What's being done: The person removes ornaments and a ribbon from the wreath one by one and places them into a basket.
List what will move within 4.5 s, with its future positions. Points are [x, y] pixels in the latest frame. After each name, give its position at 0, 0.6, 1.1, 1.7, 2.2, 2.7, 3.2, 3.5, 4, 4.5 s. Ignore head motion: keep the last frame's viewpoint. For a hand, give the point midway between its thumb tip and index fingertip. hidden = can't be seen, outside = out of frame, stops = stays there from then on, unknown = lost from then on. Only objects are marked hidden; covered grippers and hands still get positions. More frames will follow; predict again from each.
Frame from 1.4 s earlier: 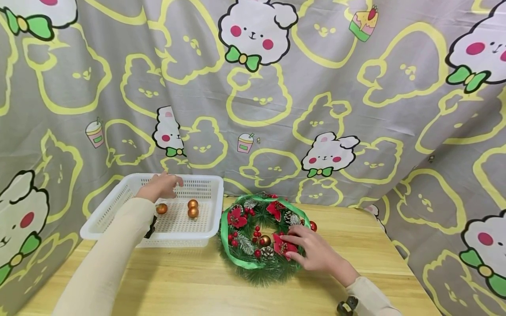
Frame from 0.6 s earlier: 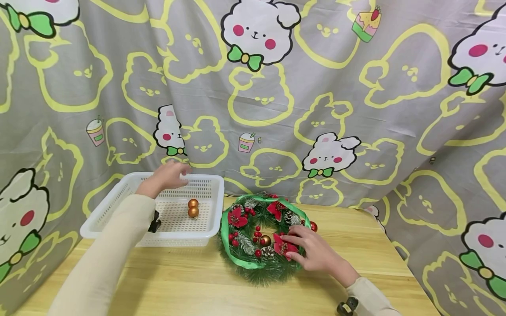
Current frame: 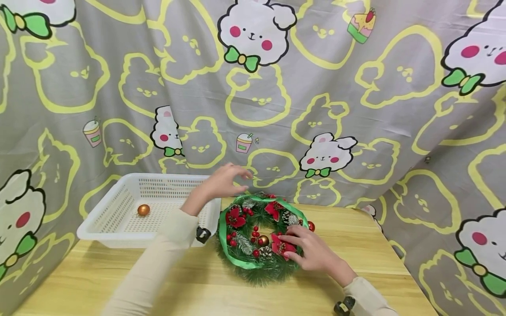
gold ball ornament: [263, 241] [263, 241] [263, 241] [263, 240] [264, 239] [268, 232] [268, 226] [267, 222] [260, 218] [255, 217]
left hand: [250, 185] [281, 214] [275, 231] [271, 237] [268, 240] [271, 235] [270, 228] [269, 225] [263, 221] [258, 221]

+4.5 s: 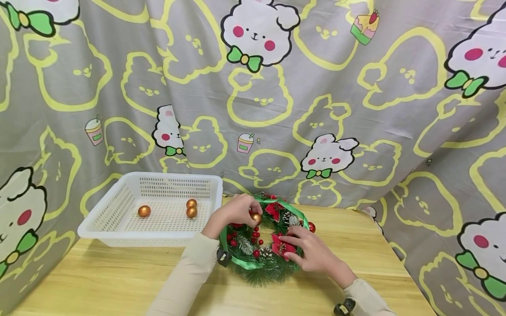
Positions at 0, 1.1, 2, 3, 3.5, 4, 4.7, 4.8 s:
gold ball ornament: [256, 218] [241, 187] [203, 169] [204, 181] [206, 183] [206, 189] [204, 208] [204, 208]
left hand: [259, 221] [243, 188] [204, 169] [205, 183] [207, 186] [207, 188] [206, 184] [206, 181]

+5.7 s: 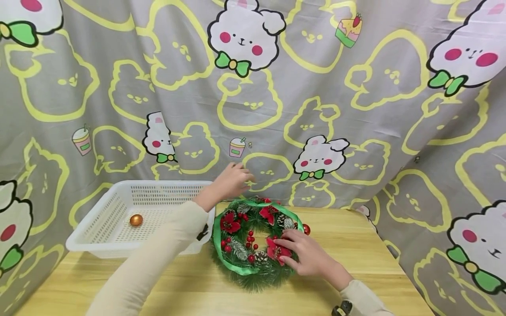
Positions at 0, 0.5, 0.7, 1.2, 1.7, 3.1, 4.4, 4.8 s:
red ball ornament: [306, 229] [306, 229] [306, 229] [306, 229] [306, 229] [299, 207] [260, 175] [232, 169]
left hand: [253, 187] [295, 200] [307, 207] [312, 221] [312, 226] [303, 212] [263, 177] [235, 171]

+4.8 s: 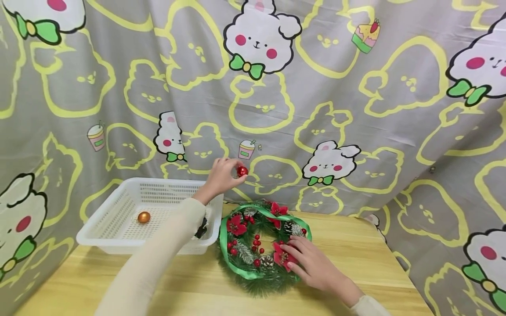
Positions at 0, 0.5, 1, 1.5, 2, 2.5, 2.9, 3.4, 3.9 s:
red ball ornament: [242, 171] [209, 163] [187, 178] [181, 187] [179, 193] [185, 195] [200, 193] [212, 193] [208, 205]
left hand: [244, 173] [210, 162] [188, 176] [180, 188] [179, 195] [183, 197] [199, 194] [212, 194] [213, 193]

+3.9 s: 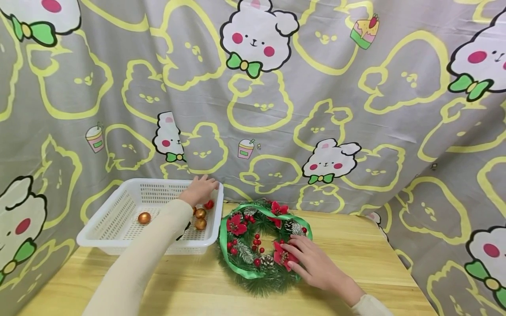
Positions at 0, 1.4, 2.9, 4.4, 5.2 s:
left hand: [212, 192] [221, 184] [261, 206] stops

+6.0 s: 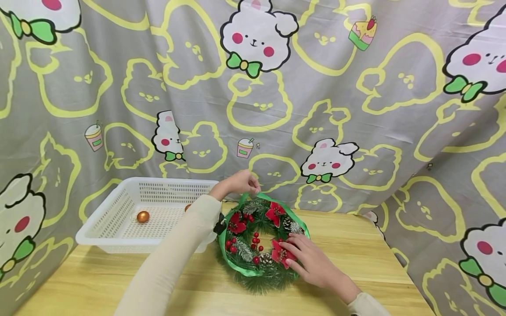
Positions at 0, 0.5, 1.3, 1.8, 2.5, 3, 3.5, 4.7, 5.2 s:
green ribbon: [259, 194] [260, 181] [263, 167] [265, 152] [271, 135] [270, 118] [243, 99] [161, 125] [159, 146]
left hand: [258, 194] [262, 182] [264, 167] [267, 150] [274, 134] [273, 114] [243, 95] [153, 74] [149, 94]

